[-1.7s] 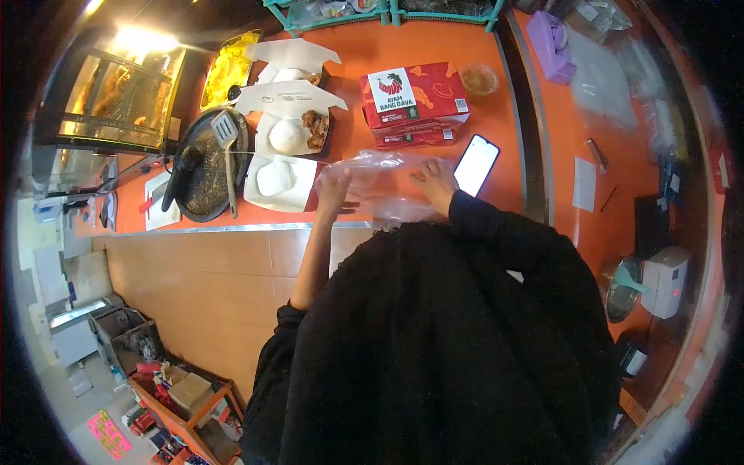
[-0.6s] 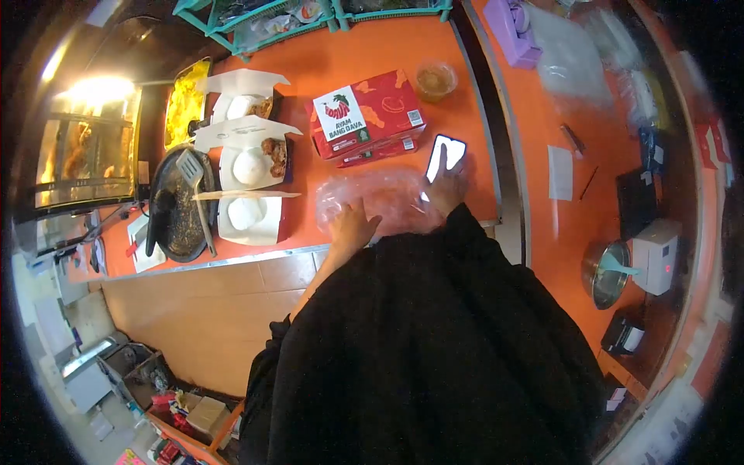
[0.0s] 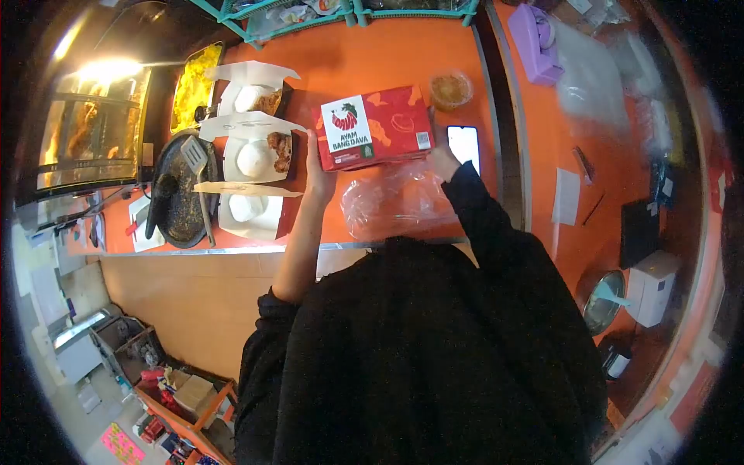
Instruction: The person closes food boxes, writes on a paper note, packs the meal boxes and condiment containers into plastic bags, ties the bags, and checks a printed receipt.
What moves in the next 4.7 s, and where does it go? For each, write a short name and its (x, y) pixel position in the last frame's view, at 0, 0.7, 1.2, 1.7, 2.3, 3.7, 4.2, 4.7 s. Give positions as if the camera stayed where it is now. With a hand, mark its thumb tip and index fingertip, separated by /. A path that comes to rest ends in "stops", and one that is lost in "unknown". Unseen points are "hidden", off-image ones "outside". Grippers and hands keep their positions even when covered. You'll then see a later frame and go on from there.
stack of red meal boxes: (375, 128) (406, 198) (393, 222) (371, 198) stops
large clear plastic bag: (398, 202) (398, 202) (398, 202) (372, 161) (366, 166) (347, 156) (351, 169) (373, 209)
left hand: (308, 131)/(334, 120) (309, 197)/(356, 182) (345, 196)/(341, 182) (343, 181)/(338, 174) (345, 215)/(341, 211) (314, 199)/(323, 195) (351, 227)/(345, 225) (311, 186)/(309, 178)
right hand: (433, 115)/(412, 110) (452, 166)/(453, 158) (437, 175)/(437, 166) (428, 159)/(434, 160) (433, 184)/(437, 181) (424, 162)/(428, 160) (428, 184)/(428, 176) (448, 166)/(447, 163)

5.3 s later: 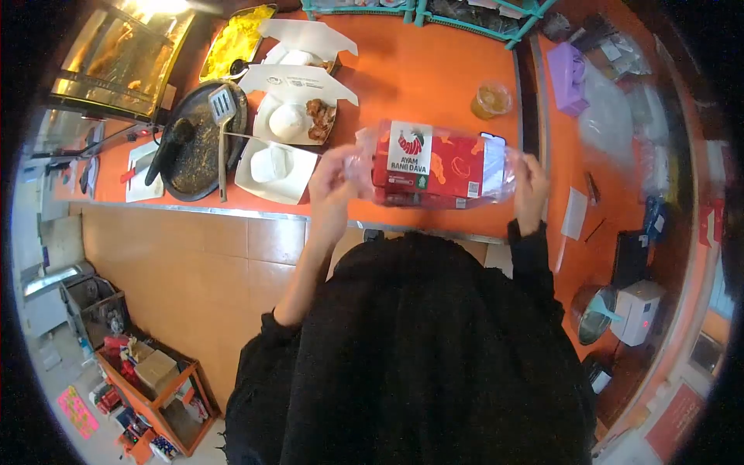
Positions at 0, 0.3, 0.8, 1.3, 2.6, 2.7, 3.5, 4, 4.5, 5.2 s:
stack of red meal boxes: (429, 164) (431, 171) (431, 139) (426, 123) (429, 115) stops
large clear plastic bag: (430, 169) (440, 171) (440, 145) (436, 131) (435, 117) stops
left hand: (365, 182)/(354, 147) (364, 170)/(347, 102) (359, 208)/(329, 156) (386, 156)/(382, 144) (367, 76)/(382, 64) (333, 70)/(349, 52) outside outside outside outside
right hand: (516, 158)/(509, 157) (533, 144)/(523, 138) (532, 166)/(524, 152) (434, 162)/(434, 167) outside outside outside outside unknown

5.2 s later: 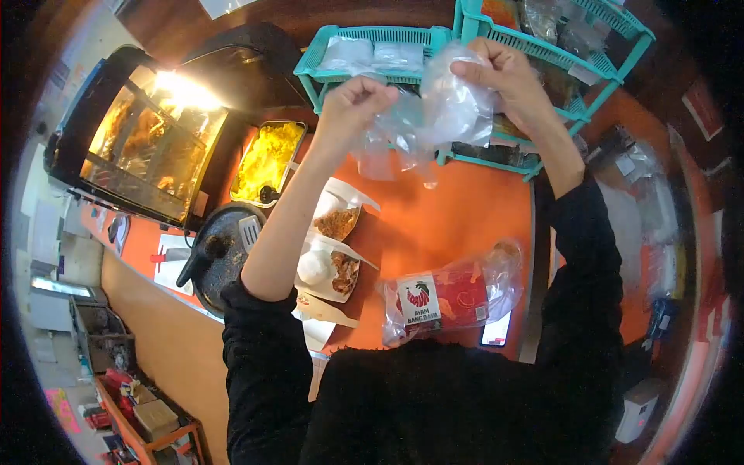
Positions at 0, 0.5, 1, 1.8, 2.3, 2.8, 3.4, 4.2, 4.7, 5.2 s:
large clear plastic bag: (450, 296) (450, 296) (450, 296) (450, 296) (450, 296) (450, 296) (434, 299) (450, 301) (465, 296) (445, 310)
bunch of clear plastic gloves: (430, 110) (416, 126) (430, 126) (445, 114) (509, 131) (565, 239) (443, 245) (486, 288) (486, 288) hidden
clear plastic glove: hidden hidden hidden hidden (353, 25) hidden hidden (382, 54) (382, 54) hidden
black wrapped straw: hidden hidden hidden hidden hidden hidden hidden hidden (625, 146) (421, 271)
left hand: (393, 94)/(391, 99) (392, 106)/(401, 103) (394, 120)/(405, 124) (384, 100)/(396, 103) (341, 31)/(335, 27) (429, 304)/(414, 248) (409, 280)/(396, 250) (391, 328)/(368, 284) (412, 322)/(379, 284) (390, 327)/(351, 265)
right hand: (453, 73)/(483, 76) (487, 63)/(499, 52) (483, 71)/(475, 56) (504, 95)/(498, 77) (551, 104)/(547, 93) (542, 316)/(541, 297) (414, 258)/(408, 250) (622, 156)/(629, 156) (633, 143)/(636, 143) (439, 292)/(438, 288)

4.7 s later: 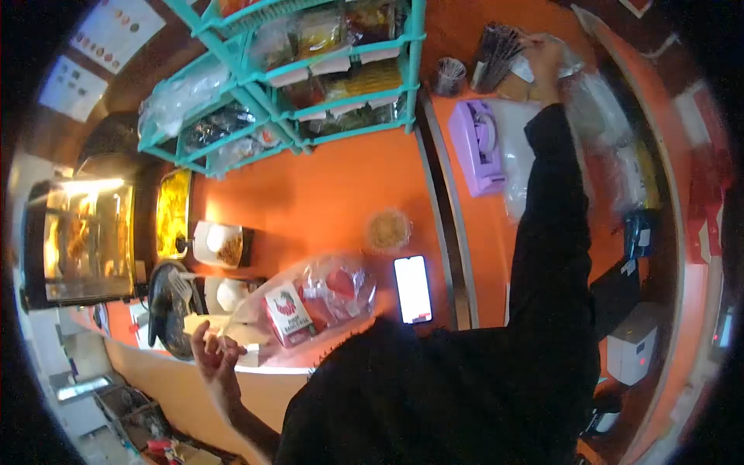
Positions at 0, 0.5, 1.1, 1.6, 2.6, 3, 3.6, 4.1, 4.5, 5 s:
stack of red meal boxes: (312, 307) (312, 307) (312, 307) (312, 307) (312, 307) (312, 307) (310, 301) (308, 319) (276, 332) (309, 306)
large clear plastic bag: (312, 302) (273, 347) (272, 346) (297, 305) (301, 310) (289, 312) (306, 303) (297, 327) (270, 355) (304, 321)
black wrapped straw: (511, 46) (208, 312) hidden hidden hidden hidden hidden hidden hidden hidden
left hand: (234, 350)/(206, 322) (212, 358)/(181, 314) (208, 368)/(183, 319) (282, 301)/(278, 296) (309, 299)/(304, 296) (315, 335)/(286, 315) (324, 302)/(311, 289) (273, 313)/(271, 312) (257, 333)/(254, 328) (314, 317)/(321, 310)
right hand: (519, 38)/(526, 38) (233, 323)/(231, 320) (335, 303)/(331, 281) (305, 306)/(289, 288) (312, 306)/(300, 274) (291, 300)/(291, 290) (255, 280)/(253, 268) (342, 332)/(346, 321) (231, 293)/(234, 270) (333, 335)/(344, 333)

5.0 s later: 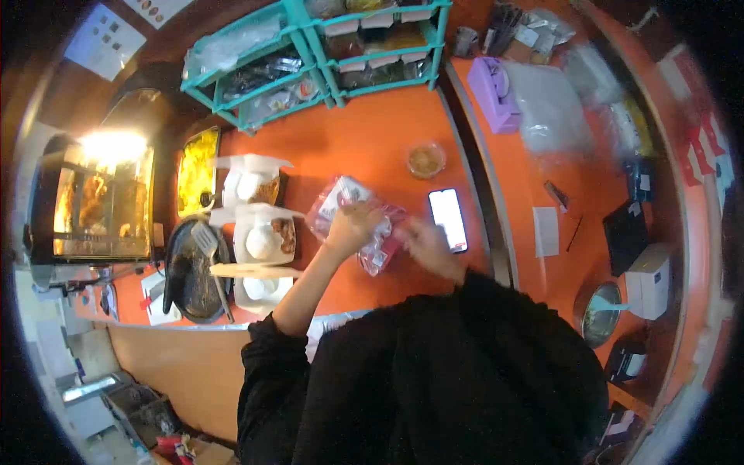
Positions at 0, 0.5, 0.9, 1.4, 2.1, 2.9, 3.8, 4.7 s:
large clear plastic bag: (359, 227) (347, 223) (351, 219) (358, 223) (356, 223) (357, 221) (351, 219) (344, 224)
thin zip tie: hidden hidden hidden hidden hidden (467, 45) (350, 222) (355, 219)
left hand: (370, 222)/(380, 210) (348, 224)/(342, 222) (341, 225)/(340, 213) (352, 229)/(356, 215) (352, 230)/(354, 214) (352, 232)/(356, 221) (351, 219)/(349, 214) (349, 217)/(343, 216)
right hand: (395, 230)/(402, 233) (361, 229)/(345, 212) (359, 220)/(353, 217) (472, 28)/(473, 29) (470, 23)/(471, 23) (472, 47)/(471, 46) (363, 210)/(368, 202) (355, 223)/(369, 209)

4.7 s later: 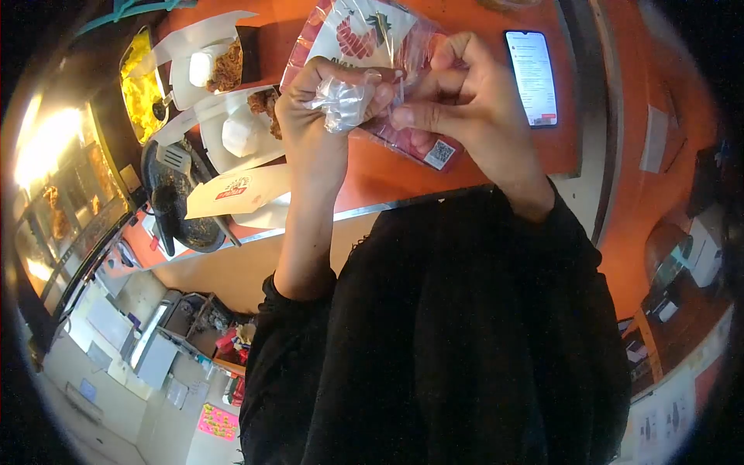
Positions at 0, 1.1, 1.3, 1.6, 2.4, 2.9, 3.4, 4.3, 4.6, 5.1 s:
large clear plastic bag: (366, 87) (405, 73) (403, 77) stops
left hand: (381, 88)/(366, 86) (392, 124)/(392, 97) (363, 116)/(350, 64) (221, 177)/(202, 124) unknown
right hand: (401, 104)/(432, 67) outside unknown

